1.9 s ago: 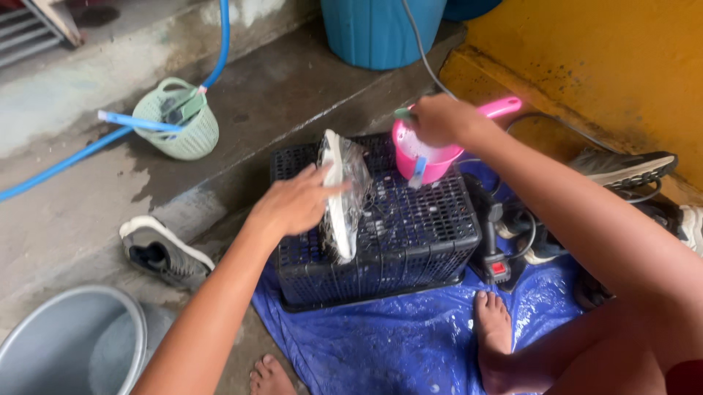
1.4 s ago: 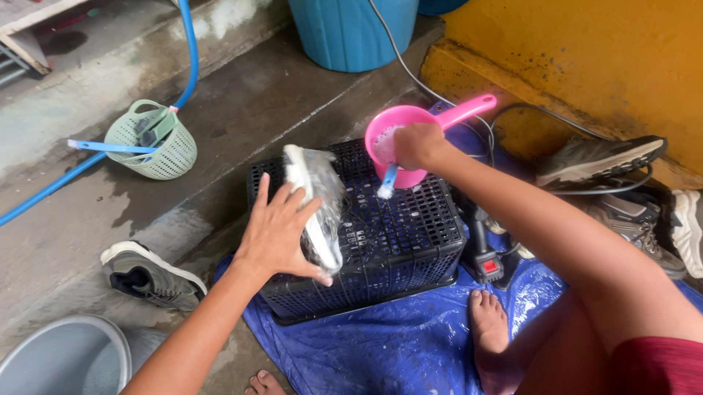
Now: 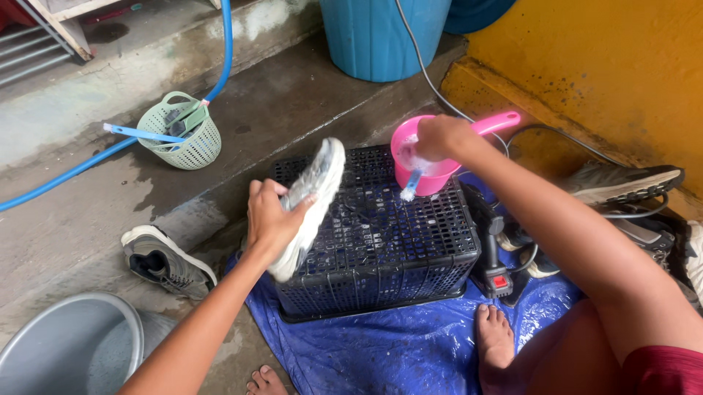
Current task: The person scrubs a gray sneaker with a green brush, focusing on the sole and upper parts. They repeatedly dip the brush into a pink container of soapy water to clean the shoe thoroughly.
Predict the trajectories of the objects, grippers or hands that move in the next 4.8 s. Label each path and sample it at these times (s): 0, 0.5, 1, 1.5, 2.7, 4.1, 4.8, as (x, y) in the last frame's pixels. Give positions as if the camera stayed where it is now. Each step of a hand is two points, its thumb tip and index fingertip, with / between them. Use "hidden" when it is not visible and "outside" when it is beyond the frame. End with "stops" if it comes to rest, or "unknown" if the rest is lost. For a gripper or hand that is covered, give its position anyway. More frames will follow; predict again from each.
wet gray sneaker with white sole: (305, 208) (300, 198) (310, 216) (310, 219) (324, 240) (316, 227) (322, 222)
green scrub brush: (417, 151) (349, 144) (359, 169) (340, 189) (339, 180) (350, 173) (335, 185)
left hand: (311, 201)/(285, 193) (312, 194)/(316, 185) (319, 222)/(325, 227) (290, 213)/(322, 208) (304, 233)/(333, 211) (334, 233)/(334, 211) (332, 233)/(332, 210)
right hand: (414, 155)/(425, 153) (359, 167)/(346, 156) (363, 187)/(360, 158) (350, 211)/(339, 185) (346, 196)/(346, 193) (352, 174)/(356, 179) (339, 203)/(333, 188)

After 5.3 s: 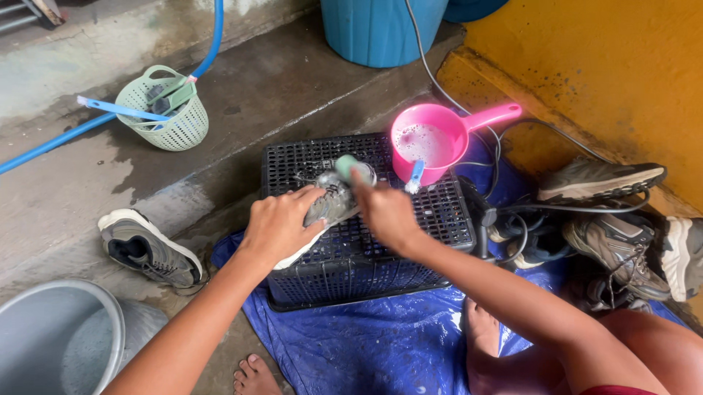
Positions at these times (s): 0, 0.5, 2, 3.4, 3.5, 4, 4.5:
green scrub brush: (351, 172) (358, 164) (360, 164) (355, 146) (354, 152) (350, 168) (351, 172)
left hand: (324, 223)/(324, 195) (326, 216)/(319, 189) (326, 210)/(333, 187) stops
right hand: (356, 195)/(350, 177) (367, 185)/(362, 161) (363, 193)/(367, 161) (353, 172)/(362, 140) (350, 180)/(362, 147) (346, 205)/(355, 167) (349, 206)/(357, 170)

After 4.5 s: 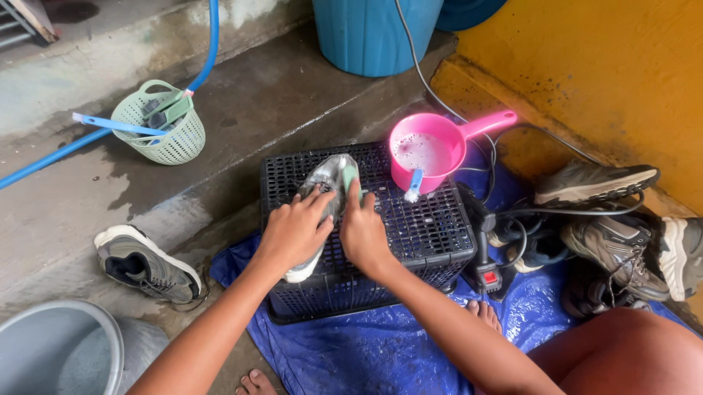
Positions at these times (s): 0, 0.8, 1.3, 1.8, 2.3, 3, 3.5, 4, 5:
wet gray sneaker with white sole: (319, 214) (319, 213) (319, 213) (315, 219) (302, 198) (303, 197) (307, 198) (308, 200) (314, 200)
green scrub brush: (350, 182) (355, 178) (355, 174) (373, 186) (344, 207) (327, 187) (338, 171) (323, 159) (301, 118)
left hand: (329, 220)/(336, 195) (328, 220)/(335, 195) (327, 241)/(336, 196) (303, 239)/(337, 194) (296, 219)/(296, 152) (304, 255)/(286, 148) (309, 197)/(303, 167) (312, 174)/(311, 167) (277, 168)/(273, 170)
right hand: (349, 217)/(356, 181) (349, 202)/(359, 178) (352, 196)/(361, 174) (370, 203)/(373, 181) (347, 224)/(348, 204) (330, 210)/(334, 186) (345, 182)/(346, 169) (328, 167)/(330, 143) (317, 134)/(315, 121)

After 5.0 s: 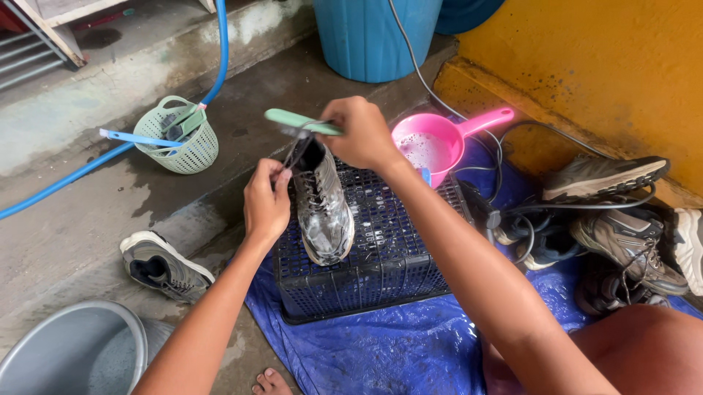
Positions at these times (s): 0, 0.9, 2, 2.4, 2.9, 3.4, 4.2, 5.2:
green scrub brush: (305, 123) (333, 177) (328, 174) (330, 163) (346, 171) (352, 176) (331, 169) (329, 175)
left hand: (285, 171)/(282, 174) (315, 193)/(314, 172) (313, 201)/(315, 179) (314, 202)/(314, 181) (317, 201)/(314, 180) (319, 196)/(315, 176) (319, 185)/(314, 177) (314, 189)/(313, 183)
right hand: (320, 138)/(318, 126) (336, 202)/(339, 178) (325, 204)/(333, 180) (326, 198)/(341, 163) (345, 201)/(355, 171) (357, 196)/(361, 177) (333, 199)/(340, 171) (327, 209)/(336, 178)

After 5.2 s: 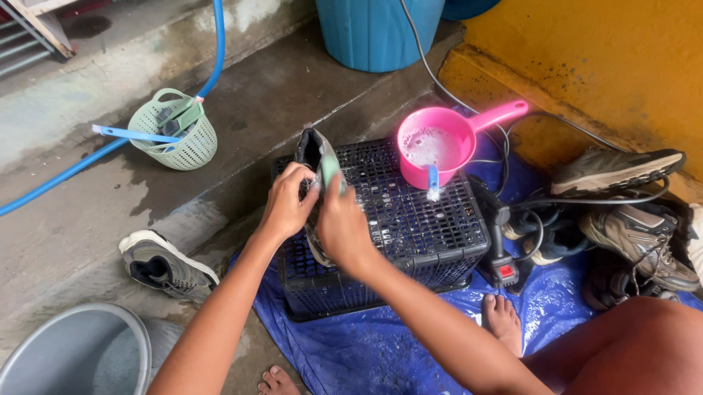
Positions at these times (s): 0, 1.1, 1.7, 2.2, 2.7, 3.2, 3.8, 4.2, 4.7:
green scrub brush: (332, 173) (347, 179) (342, 198) (344, 188) (354, 190) (343, 168) (332, 158) (321, 166) (330, 182)
right hand: (330, 208)/(339, 176) (348, 209)/(357, 178) (346, 236)/(353, 199) (347, 220)/(355, 187) (353, 222)/(366, 191) (329, 190)/(355, 170) (317, 189)/(343, 162) (313, 192)/(331, 167) (327, 212)/(341, 183)

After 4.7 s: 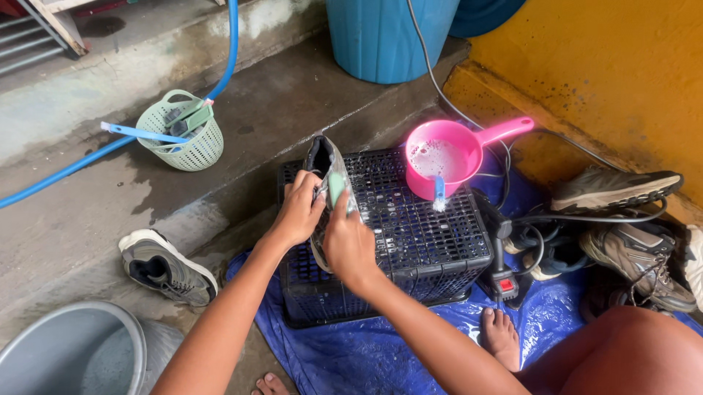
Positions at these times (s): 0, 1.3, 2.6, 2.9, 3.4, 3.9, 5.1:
green scrub brush: (337, 191) (334, 185) (351, 211) (349, 215) (344, 223) (359, 208) (355, 173)
right hand: (334, 220)/(348, 192) (330, 213)/(346, 187) (356, 247)/(364, 215) (352, 249)/(360, 216) (348, 258)/(358, 224) (359, 242)/(371, 209) (352, 194)/(361, 176)

